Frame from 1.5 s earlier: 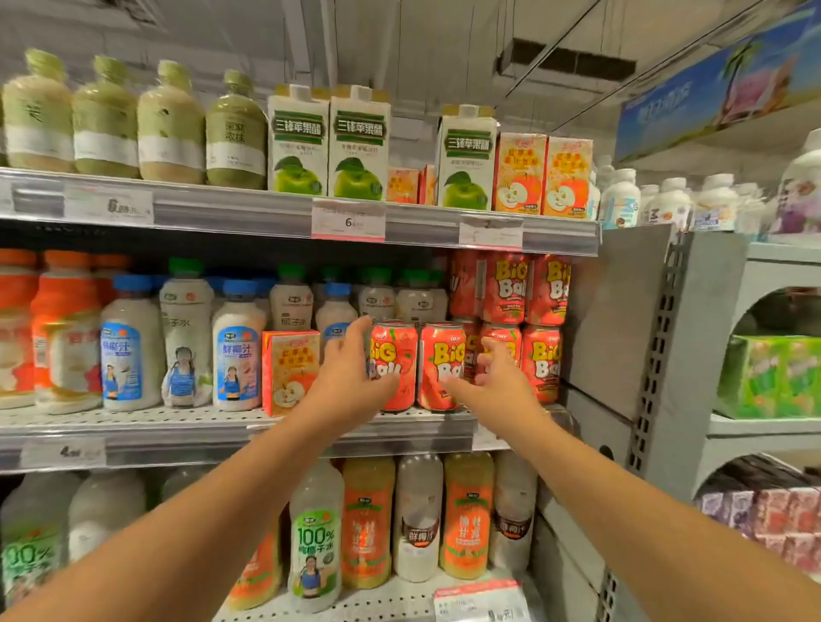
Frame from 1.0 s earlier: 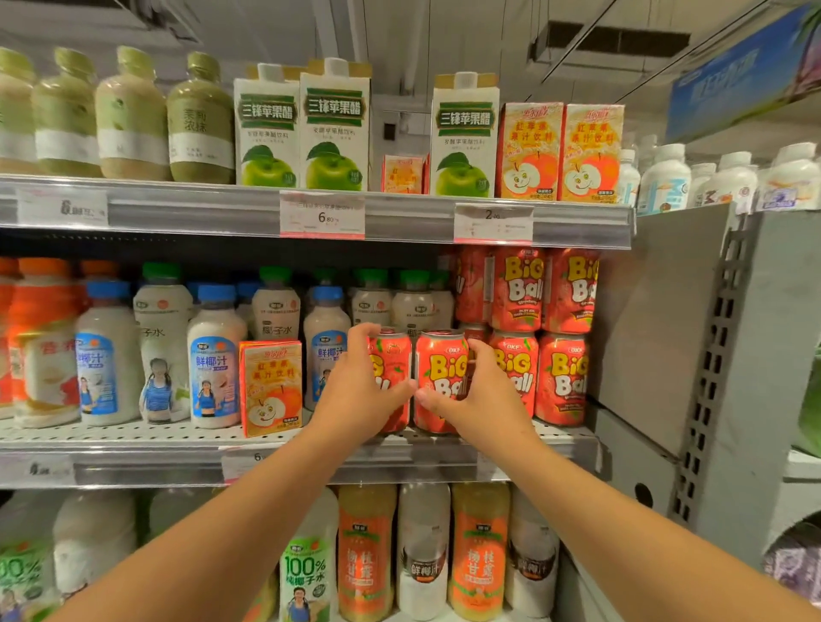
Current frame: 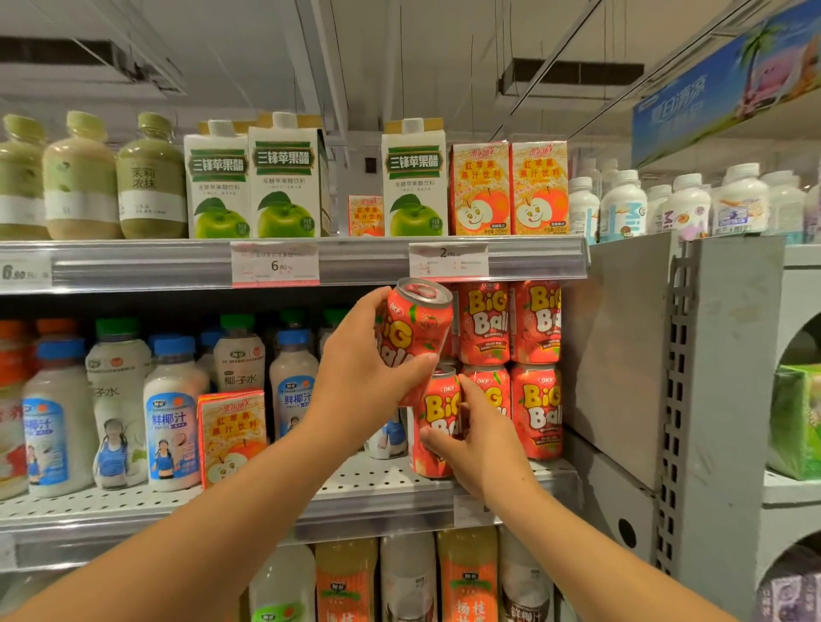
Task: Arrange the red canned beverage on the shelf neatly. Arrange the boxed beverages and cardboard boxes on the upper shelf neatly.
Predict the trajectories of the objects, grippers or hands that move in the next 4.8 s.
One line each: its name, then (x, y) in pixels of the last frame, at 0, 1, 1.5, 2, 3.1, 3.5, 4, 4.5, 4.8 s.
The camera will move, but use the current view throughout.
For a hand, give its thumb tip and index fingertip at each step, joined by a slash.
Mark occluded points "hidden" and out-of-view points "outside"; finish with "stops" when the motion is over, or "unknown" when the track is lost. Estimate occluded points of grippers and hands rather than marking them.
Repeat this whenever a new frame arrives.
red Big Ball can: (414, 336) (391, 330) (435, 323) (438, 325) (429, 330) stops
left hand: (435, 356)/(404, 292) (406, 318)/(376, 296) (446, 316)/(415, 297) (461, 318)/(420, 295) (430, 350)/(415, 308) (292, 319)/(295, 255) (283, 323)/(294, 247) (284, 327)/(289, 247) (286, 328)/(287, 245)
right hand: (419, 426)/(456, 368) (427, 419)/(452, 376) (422, 418)/(458, 373) (421, 414)/(456, 396) (423, 426)/(457, 389) (405, 282)/(406, 245) (384, 160)/(410, 94) (388, 175)/(400, 118) (377, 160)/(386, 116)

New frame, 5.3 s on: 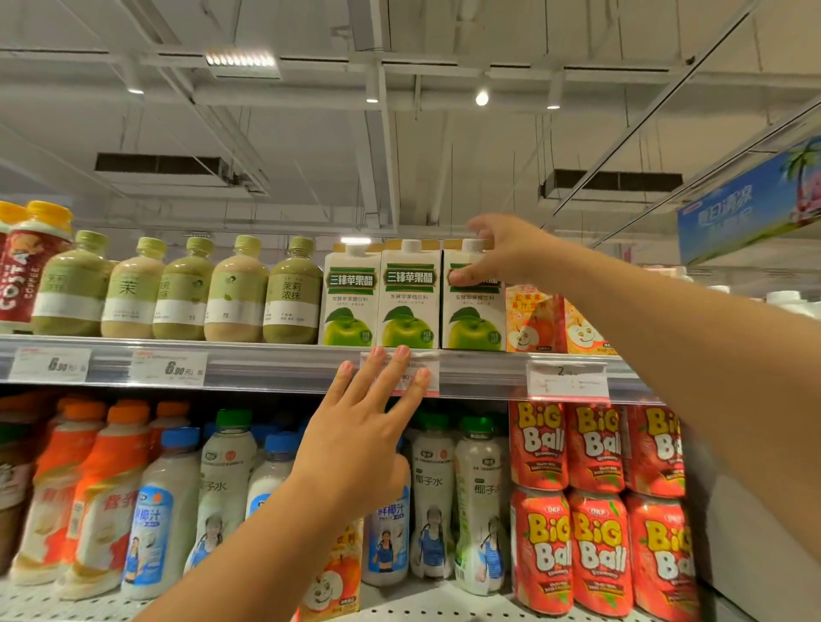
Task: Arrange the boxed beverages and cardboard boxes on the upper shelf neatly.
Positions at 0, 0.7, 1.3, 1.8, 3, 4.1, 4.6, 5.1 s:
orange apple juice box: (333, 577) (333, 577) (333, 577) (325, 556) (539, 367) (532, 309) stops
left hand: (400, 441)/(421, 363) (403, 439)/(422, 360) (370, 444)/(410, 369) (286, 437)/(337, 368) (432, 417)/(456, 356) (409, 431)/(438, 371) (407, 436)/(436, 375) (337, 433)/(378, 356)
right hand: (447, 281)/(461, 233) (414, 308)/(480, 280) (419, 335)/(467, 277) (322, 552)/(330, 476) (556, 368)/(537, 311) (518, 293)/(523, 287) (518, 299)/(512, 265) (486, 456)/(465, 385)

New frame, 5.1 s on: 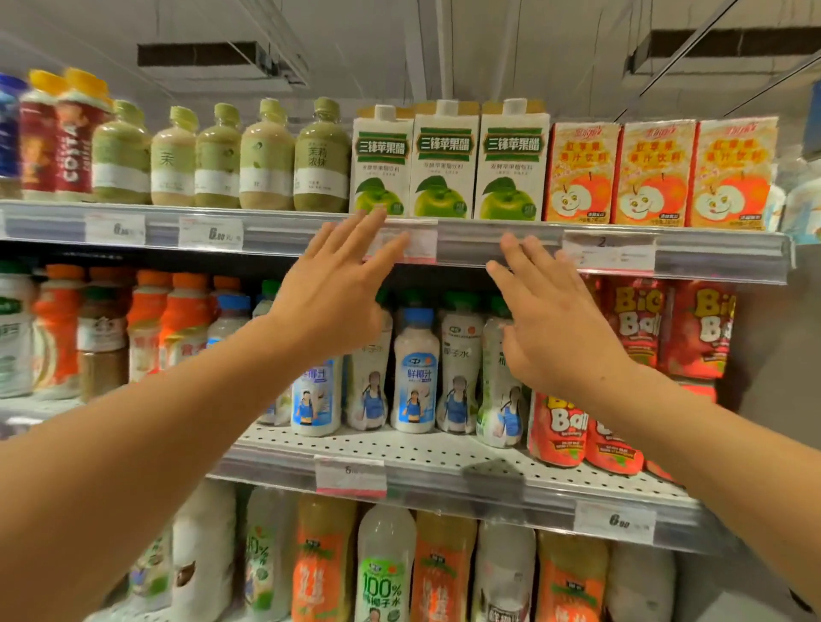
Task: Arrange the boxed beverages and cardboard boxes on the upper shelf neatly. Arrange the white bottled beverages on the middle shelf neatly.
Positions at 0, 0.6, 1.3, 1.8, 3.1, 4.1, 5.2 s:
white bottle with blue cap: (414, 371) (414, 371) (414, 371) (420, 374) (304, 418) (151, 423) (222, 400)
coconut water bottle with green cap: (272, 359) (272, 359) (272, 359) (272, 359) (272, 359) (289, 353) (321, 388)
left hand: (365, 297)/(404, 222) (288, 304)/(313, 229) (281, 309)/(312, 236) (279, 307)/(308, 236) (269, 426)/(287, 360) (118, 410)/(141, 382) (176, 391)/(215, 355)
right hand: (509, 325)/(493, 256) (493, 321)/(480, 243) (493, 341)/(480, 260) (404, 331)/(410, 297) (262, 351)/(288, 342) (253, 297)/(296, 284) (280, 300)/(314, 283)

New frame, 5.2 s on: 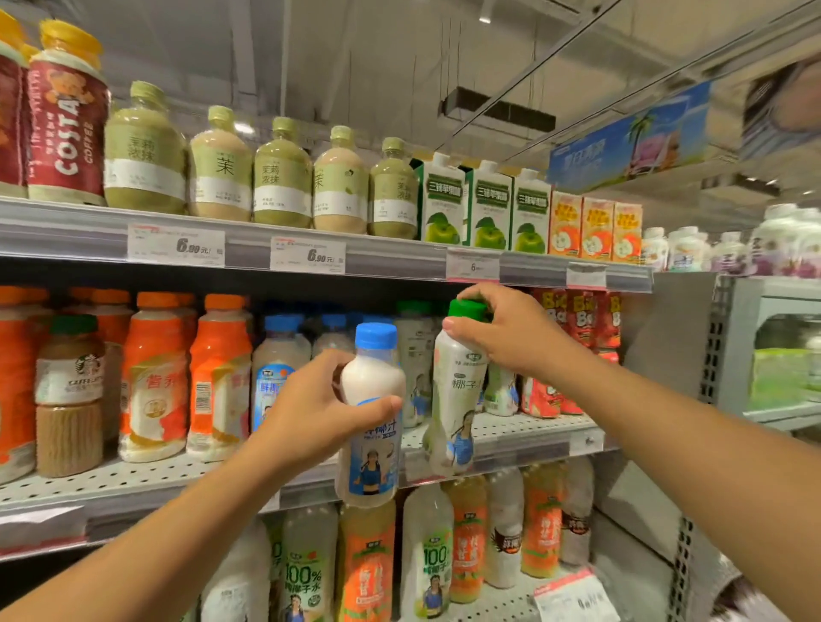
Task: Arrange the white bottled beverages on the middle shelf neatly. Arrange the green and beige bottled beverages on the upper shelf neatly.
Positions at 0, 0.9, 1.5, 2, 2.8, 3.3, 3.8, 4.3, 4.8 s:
white bottle with blue cap: (371, 415) (420, 395) (415, 393) (403, 409) (344, 390) (334, 388) stops
coconut water bottle with green cap: (458, 387) (450, 372) (440, 364) stops
left hand: (398, 406)/(369, 374) (451, 383)/(421, 361) (446, 381)/(413, 361) (434, 399)/(405, 372) (274, 320)/(294, 240) (268, 321)/(294, 242) (264, 318)/(292, 238) (255, 322)/(293, 241) (204, 119)/(232, 70)
right hand: (443, 319)/(453, 303) (443, 362)/(449, 295) (434, 361)/(441, 292) (403, 350)/(389, 324) (329, 334)/(343, 310) (317, 384)/(326, 311) (318, 381)/(319, 304) (360, 266)/(364, 220) (358, 265)/(360, 223)

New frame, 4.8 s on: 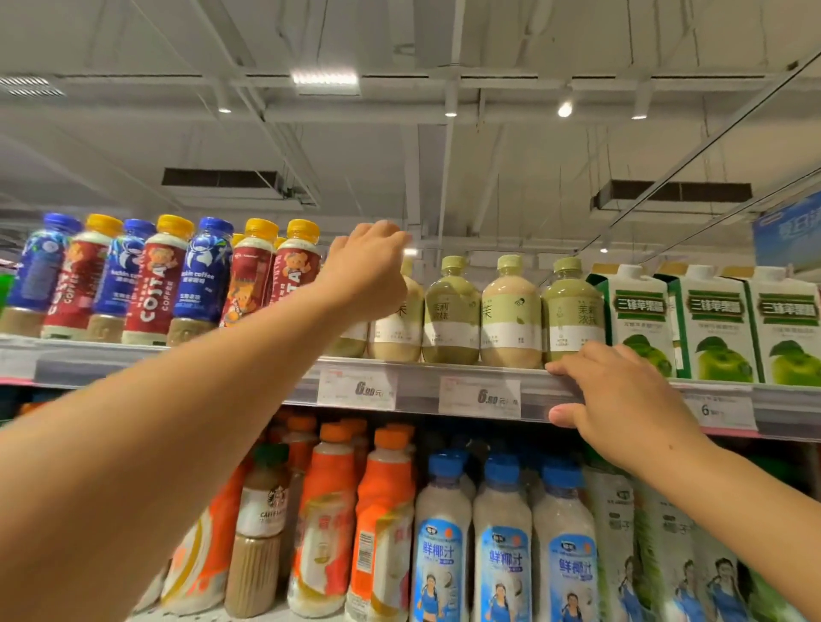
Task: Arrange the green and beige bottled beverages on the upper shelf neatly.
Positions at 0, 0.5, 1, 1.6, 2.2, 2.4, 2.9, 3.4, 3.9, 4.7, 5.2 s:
green matcha drink bottle: (349, 330) (349, 330) (341, 308) (342, 288) (532, 405) (615, 425) (720, 439) (707, 420) (532, 289) (509, 311) (510, 313)
beige milk tea bottle: (511, 313) (511, 313) (511, 313) (511, 313) (511, 313) (511, 313) (512, 319) (527, 304) (375, 313) (369, 340) (367, 350)
left hand: (387, 273)/(411, 228) (410, 280)/(406, 252) (354, 267)/(365, 252) (356, 218)/(366, 190) (580, 303)/(564, 272) (543, 251)/(542, 247) (532, 275)/(526, 255) (547, 237)/(543, 223) (411, 226)/(402, 223) (400, 253)/(393, 254) (400, 264)/(391, 258)
right hand: (536, 406)/(535, 356) (537, 405)/(537, 359) (537, 405)/(537, 357) (537, 407)/(542, 363) (495, 389)/(520, 330) (589, 433)/(576, 360) (707, 391)/(659, 373) (676, 369)/(646, 352) (497, 253)/(512, 238) (471, 283)/(518, 236) (473, 330)/(503, 252)

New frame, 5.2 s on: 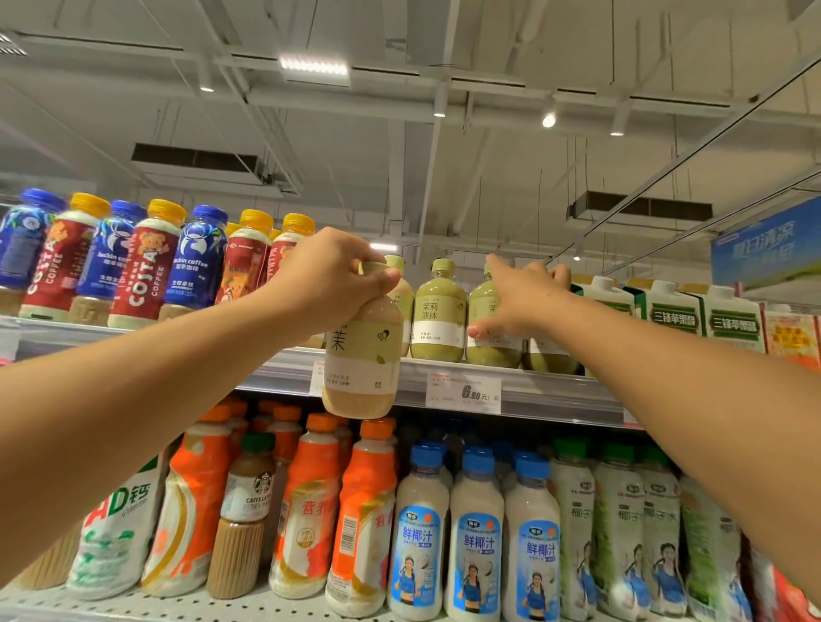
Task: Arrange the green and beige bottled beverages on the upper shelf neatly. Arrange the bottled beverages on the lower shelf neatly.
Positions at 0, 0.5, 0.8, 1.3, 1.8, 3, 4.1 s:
beige milk tea bottle: (363, 344) (359, 350) (334, 348) (330, 281) (328, 298) (331, 318) (331, 318)
left hand: (398, 264)/(388, 258) (406, 274)/(378, 272) (381, 267)/(351, 269) (289, 371)/(280, 344) (293, 365)/(283, 338) (289, 391)/(293, 346) outside
right hand: (459, 330)/(490, 258) (364, 334)/(366, 287) (292, 350)/(334, 292) (291, 280)/(336, 256) (285, 300)/(347, 255) (549, 429)/(531, 372) outside

